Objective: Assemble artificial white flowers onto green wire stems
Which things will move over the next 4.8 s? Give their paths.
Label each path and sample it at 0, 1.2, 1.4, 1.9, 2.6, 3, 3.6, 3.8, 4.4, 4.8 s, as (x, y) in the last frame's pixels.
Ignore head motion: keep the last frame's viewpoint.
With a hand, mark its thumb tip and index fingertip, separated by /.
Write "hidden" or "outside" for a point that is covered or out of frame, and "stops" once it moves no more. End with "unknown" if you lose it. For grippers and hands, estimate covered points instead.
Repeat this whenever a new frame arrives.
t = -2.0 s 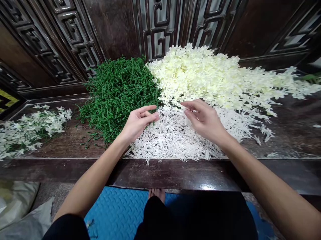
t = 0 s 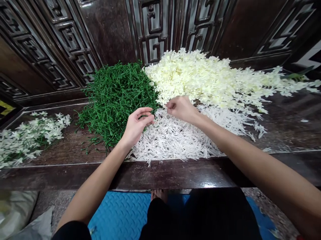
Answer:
white artificial flower: hidden (164, 124) (167, 120) (167, 122) (166, 123) (167, 125) (166, 122) (166, 123) (165, 123) (169, 119)
left hand: (154, 116)/(153, 111) (162, 119)/(158, 121) (166, 122)/(163, 122) (165, 123)/(166, 120) (165, 124)/(166, 122) (166, 125)/(168, 124) (166, 124)/(165, 121) (168, 124)/(165, 121) (166, 122)/(162, 121) (159, 120)/(152, 121)
right hand: (169, 112)/(168, 115) (164, 131)/(164, 131) (164, 128)/(166, 128) (167, 130)/(167, 129) (166, 130)/(166, 128) (167, 130)/(167, 131) (167, 127)/(164, 128) (166, 127)/(164, 130) (163, 125)/(165, 126) (168, 118)/(170, 119)

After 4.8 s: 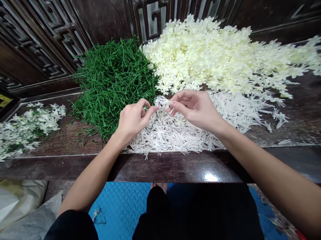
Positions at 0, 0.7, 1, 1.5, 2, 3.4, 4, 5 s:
white artificial flower: (168, 107) (171, 100) (170, 101) (166, 110) (166, 114) (165, 117) (174, 105) hidden
green branched stem: (149, 109) (158, 111) (160, 112) (160, 109) (161, 112) (161, 117) hidden hidden
left hand: (157, 109)/(149, 110) (160, 122)/(154, 107) (165, 115)/(154, 113) (160, 110)/(160, 108) (161, 113)/(163, 114) (159, 116)/(162, 119) (156, 110)/(165, 98) (160, 110)/(162, 111)
right hand: (168, 107)/(169, 107) (171, 103)/(175, 100) (170, 109)/(169, 107) (164, 112)/(166, 112) (163, 115)/(164, 117) (166, 118)/(166, 124) (169, 107)/(173, 108) unknown

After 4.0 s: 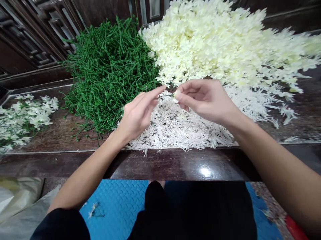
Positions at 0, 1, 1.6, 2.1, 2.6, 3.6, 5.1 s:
white artificial flower: (176, 98) hidden hidden (143, 97) (143, 95) hidden hidden
left hand: (156, 103)/(166, 89) (160, 104)/(162, 105) (171, 113)/(165, 105) (166, 110)/(162, 105) (164, 107)/(162, 105) (165, 108)/(164, 105) (165, 108)/(161, 105)

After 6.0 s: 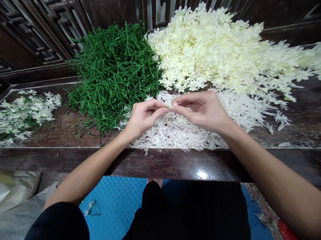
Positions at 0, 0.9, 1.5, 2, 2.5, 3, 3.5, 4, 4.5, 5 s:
white artificial flower: (149, 98) (149, 101) (150, 101) (119, 76) (80, 95) stops
green branched stem: (165, 107) (165, 112) (163, 113) (135, 86) (96, 94) stops
white artificial flower: (170, 107) (168, 110) (167, 112) (151, 87) (111, 87) stops
green branched stem: hidden hidden hidden hidden hidden hidden (173, 124) (163, 107) (161, 101) (172, 110)
left hand: (169, 110)/(167, 111) (162, 111)/(167, 115) (161, 111)/(166, 116) (147, 93)/(152, 90) (152, 105)/(157, 100) (153, 96)/(150, 80) (166, 115)/(169, 115) (162, 102)/(156, 93) (161, 106)/(161, 103) (169, 112)/(169, 111)
right hand: (169, 111)/(167, 112) (171, 112)/(166, 118) (172, 112)/(163, 119) (175, 98)/(171, 92) (170, 111)/(168, 104) (184, 95)/(177, 87) (178, 100)/(174, 101) (170, 107)/(173, 103) (174, 102)/(177, 97) (175, 121)/(176, 115)

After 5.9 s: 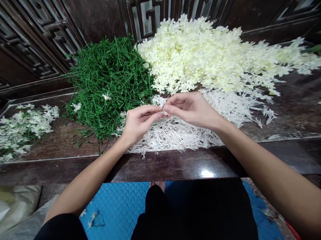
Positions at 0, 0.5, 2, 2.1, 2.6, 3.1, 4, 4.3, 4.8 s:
white artificial flower: (165, 113) (162, 111) (164, 116) (164, 116) (161, 113) (160, 110) (169, 103) stops
left hand: (164, 115)/(164, 113) (165, 115)/(162, 114) (163, 117)/(166, 115) (163, 117)/(166, 115) (162, 115)/(164, 112) (162, 111)/(158, 106) (147, 113)/(147, 115) (151, 115)/(149, 112) (148, 106)/(150, 106)
right hand: (161, 114)/(162, 112) (162, 115)/(160, 118) (168, 120)/(168, 123) (167, 120)/(168, 123) (161, 116)/(162, 119) (158, 116)/(159, 112) (163, 108)/(168, 107) (161, 107)/(169, 107) (164, 104)/(170, 105)

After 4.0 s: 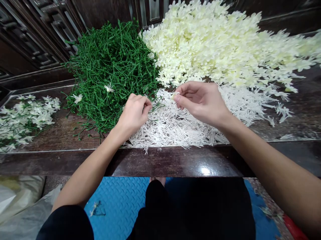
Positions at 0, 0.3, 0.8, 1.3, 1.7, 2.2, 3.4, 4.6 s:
green branched stem: (156, 105) (156, 106) (156, 104) (161, 113) (163, 113) (165, 115) (165, 120) (165, 112)
white artificial flower: (176, 96) (175, 96) (175, 95) (172, 100) (171, 101) (168, 106) (167, 109) (168, 102)
left hand: (150, 107)/(150, 109) (155, 110)/(153, 106) (153, 99)/(155, 100) (164, 107)/(162, 109) (161, 104)/(161, 104) (164, 107)/(167, 111) (165, 109)/(167, 116) (162, 106)/(165, 110)
right hand: (169, 101)/(175, 101) (167, 100)/(175, 100) (170, 98)/(176, 98) (169, 104)/(172, 102) (170, 105)/(171, 105) (170, 108)/(170, 110) (169, 110)/(170, 114) (174, 100)/(175, 98)

